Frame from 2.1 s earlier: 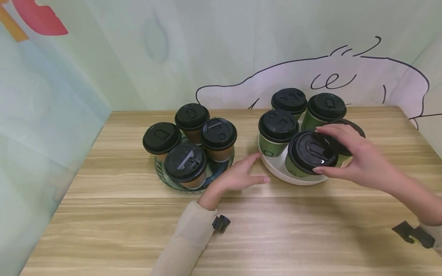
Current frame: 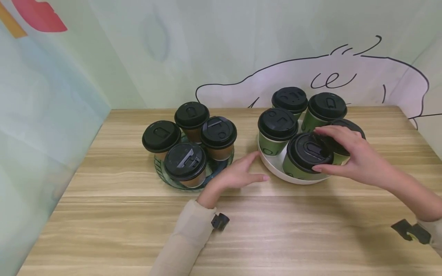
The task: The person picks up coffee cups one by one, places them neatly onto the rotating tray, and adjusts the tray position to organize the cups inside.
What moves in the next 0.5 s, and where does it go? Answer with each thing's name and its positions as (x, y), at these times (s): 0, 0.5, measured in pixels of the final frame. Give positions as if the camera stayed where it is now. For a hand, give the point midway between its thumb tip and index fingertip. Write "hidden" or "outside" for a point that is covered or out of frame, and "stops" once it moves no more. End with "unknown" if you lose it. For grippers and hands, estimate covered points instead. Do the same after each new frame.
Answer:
right hand: (306, 152) (312, 143)

